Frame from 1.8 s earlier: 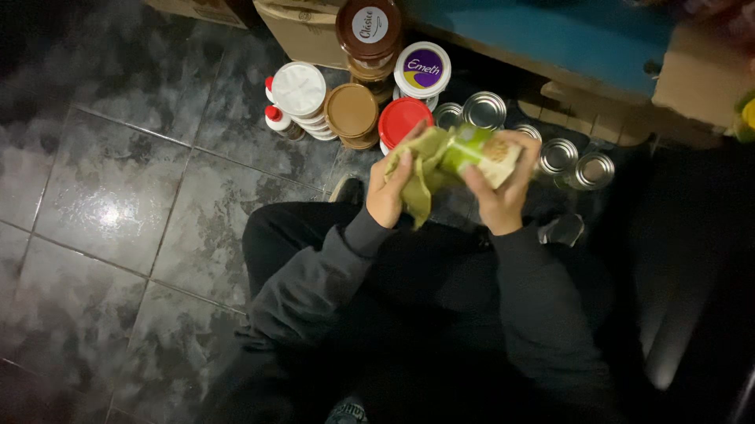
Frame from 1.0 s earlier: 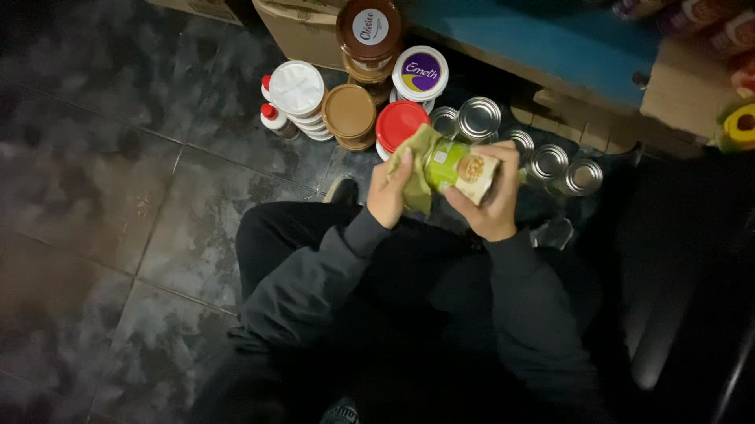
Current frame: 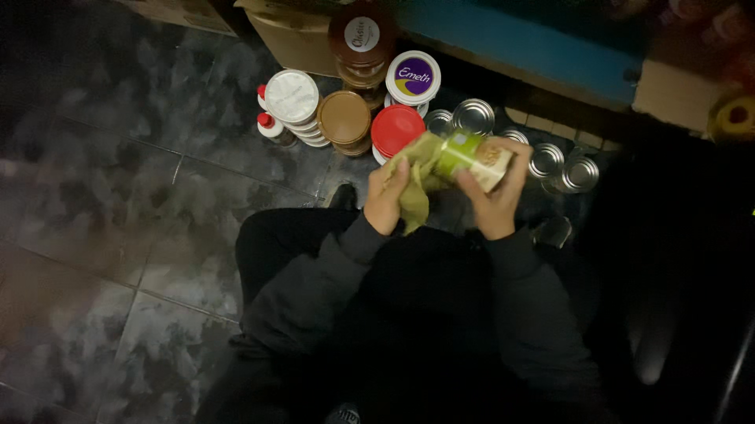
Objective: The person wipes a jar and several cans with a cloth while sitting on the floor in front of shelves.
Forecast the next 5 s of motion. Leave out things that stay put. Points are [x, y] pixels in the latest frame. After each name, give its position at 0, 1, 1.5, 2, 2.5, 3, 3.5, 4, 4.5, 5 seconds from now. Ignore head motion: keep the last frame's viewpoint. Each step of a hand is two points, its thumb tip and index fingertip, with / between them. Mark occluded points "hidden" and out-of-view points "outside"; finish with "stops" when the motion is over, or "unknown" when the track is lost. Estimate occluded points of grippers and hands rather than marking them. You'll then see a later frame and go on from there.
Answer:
food can with green and cream label: [474, 160] [475, 163] [478, 157] [458, 165] [480, 168] [483, 173] [500, 178] [493, 179] [480, 167] [476, 171]
yellow-green cleaning cloth: [414, 179] [421, 169] [421, 177] [415, 167] [429, 168] [441, 179] [452, 201] [455, 210] [447, 201] [438, 175]
left hand: [407, 151]/[422, 170] [418, 167]/[431, 148] [415, 163]/[428, 155] [420, 172]/[424, 157] [451, 190]/[437, 146] [466, 212]/[449, 153] [479, 260]/[487, 203] [467, 275]/[499, 220] [466, 255]/[473, 185] [467, 213]/[441, 148]
right hand: [455, 172]/[493, 143] [455, 176]/[494, 145] [463, 167]/[501, 143] [448, 177]/[479, 153] [474, 171]/[481, 150] [503, 155]/[473, 145] [543, 153]/[506, 149] [523, 167]/[483, 153] [501, 164]/[472, 141] [471, 171]/[470, 139]

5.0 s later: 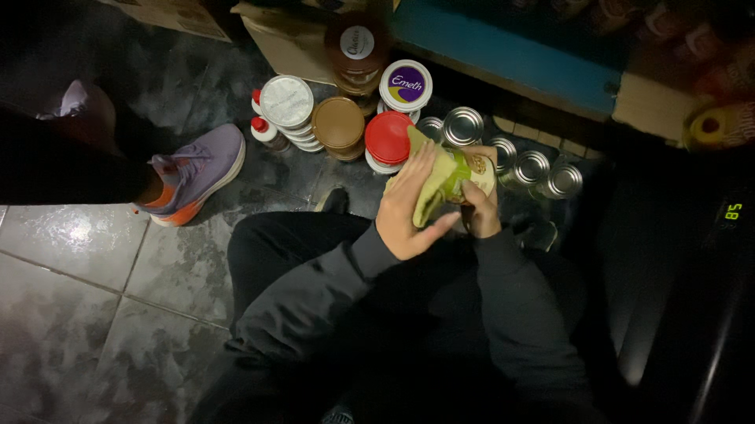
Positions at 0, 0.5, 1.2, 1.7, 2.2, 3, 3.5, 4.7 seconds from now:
food can with green and cream label: [467, 175] [472, 173] [466, 165] [467, 169] [472, 174] [475, 167] [466, 164] [482, 156]
left hand: [460, 216]/[435, 152] [456, 201]/[432, 154] [450, 208]/[450, 169] [444, 233]/[459, 179] [457, 204]/[442, 150] [446, 205]/[435, 166] [445, 204]/[441, 167] [453, 201]/[460, 165]
right hand: [463, 176]/[461, 145] [483, 170]/[470, 148] [496, 153]/[477, 148] [488, 159]/[467, 151] [490, 167]/[473, 141] [483, 168]/[488, 134] [455, 176]/[484, 146] [516, 149]/[482, 147]

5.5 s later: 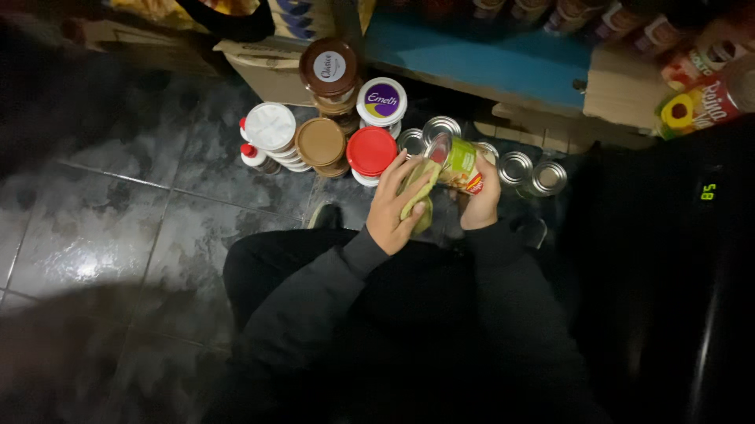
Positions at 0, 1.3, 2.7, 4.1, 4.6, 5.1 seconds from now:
food can with green and cream label: [458, 163] [451, 176] [450, 173] [450, 168] [445, 178] [461, 165]
yellow-green cleaning cloth: [420, 192] [411, 188] [414, 185] [414, 185] [407, 183] [408, 207]
left hand: [424, 203]/[434, 172] [416, 195]/[416, 163] [419, 200]/[429, 174] [417, 194]/[429, 171] [410, 187]/[414, 161] [412, 190]/[423, 174]
right hand: [481, 153]/[461, 153] [467, 170]/[457, 147] [465, 164]/[444, 164] [468, 157]/[449, 155] [447, 167]/[434, 157] [489, 160]/[469, 158]

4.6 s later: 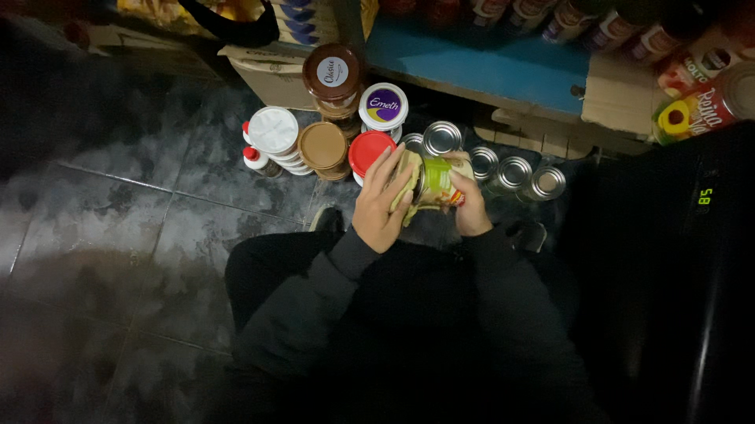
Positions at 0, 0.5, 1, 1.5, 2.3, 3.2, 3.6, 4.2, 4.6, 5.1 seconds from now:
food can with green and cream label: [445, 181] [461, 169] [448, 173] [444, 181] [456, 175] [447, 183] [438, 181] [457, 178] stops
yellow-green cleaning cloth: [408, 186] [408, 210] [414, 212] [406, 190] [415, 199] stops
left hand: [411, 190]/[415, 164] [413, 193]/[424, 178] [414, 199]/[429, 178] [414, 195]/[413, 168] [416, 200]/[421, 176] [413, 193]/[416, 164] [414, 200]/[410, 165] [416, 205]/[429, 174] [411, 202]/[419, 168] [409, 201]/[422, 171]
right hand: [447, 171]/[434, 161] [489, 164]/[468, 162] [466, 159]/[444, 162] [453, 176]/[452, 154] [472, 172]/[466, 155] [457, 169]/[452, 151] [437, 177]/[445, 148] [469, 166]/[464, 147] [463, 171]/[458, 147] [469, 171]/[459, 156]

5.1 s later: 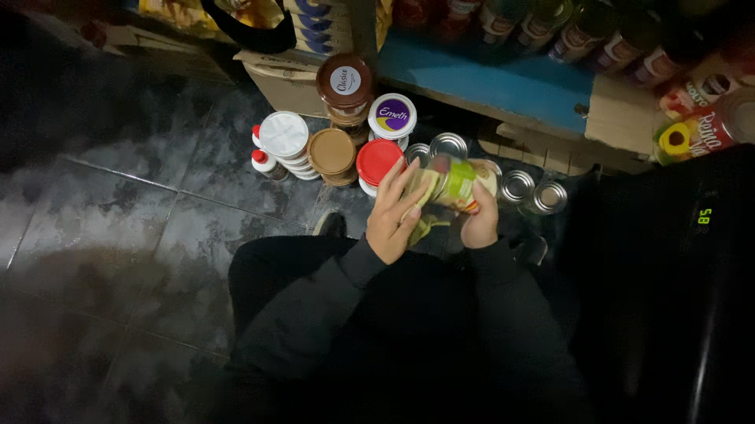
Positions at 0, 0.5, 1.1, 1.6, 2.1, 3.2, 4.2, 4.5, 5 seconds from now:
food can with green and cream label: [461, 185] [453, 190] [467, 180] [452, 191] [446, 188] [454, 187] [464, 186] stops
left hand: [417, 207]/[431, 178] [415, 203]/[421, 171] [421, 209]/[438, 189] [414, 203]/[424, 171] [411, 198]/[419, 169] [422, 211]/[437, 180] [419, 205]/[431, 179] [427, 215]/[445, 191] [419, 203]/[427, 178]
right hand: [475, 181]/[466, 166] [462, 183]/[459, 161] [495, 175]/[478, 168] [462, 182]/[456, 158] [449, 187]/[455, 168] [465, 172]/[444, 169] [493, 170]/[472, 165] [479, 172]/[462, 162] [479, 177]/[470, 164]

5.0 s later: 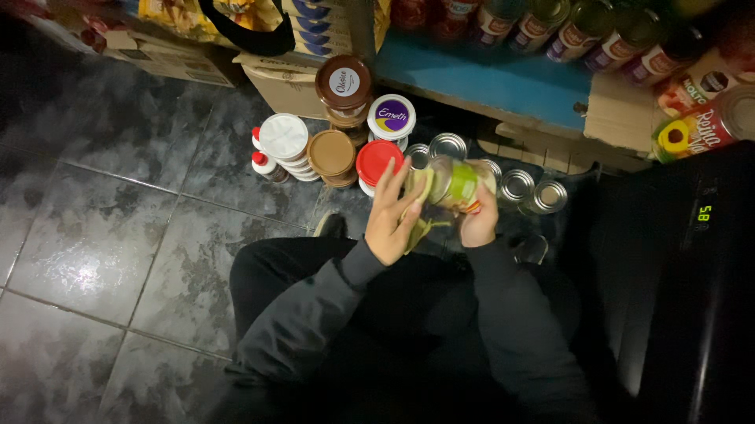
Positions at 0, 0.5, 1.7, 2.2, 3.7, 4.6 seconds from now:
food can with green and cream label: [459, 186] [450, 193] [440, 191] [441, 189] [450, 193] [442, 172]
left hand: [418, 204]/[425, 179] [412, 205]/[420, 176] [409, 202]/[417, 173] [410, 200]/[421, 168] [414, 204]/[424, 176] [382, 171]/[408, 173]
right hand: [478, 177]/[468, 164] [453, 198]/[463, 168] [438, 194]/[448, 166] [444, 189]/[455, 165] [453, 193]/[453, 164] [435, 191]/[460, 154]

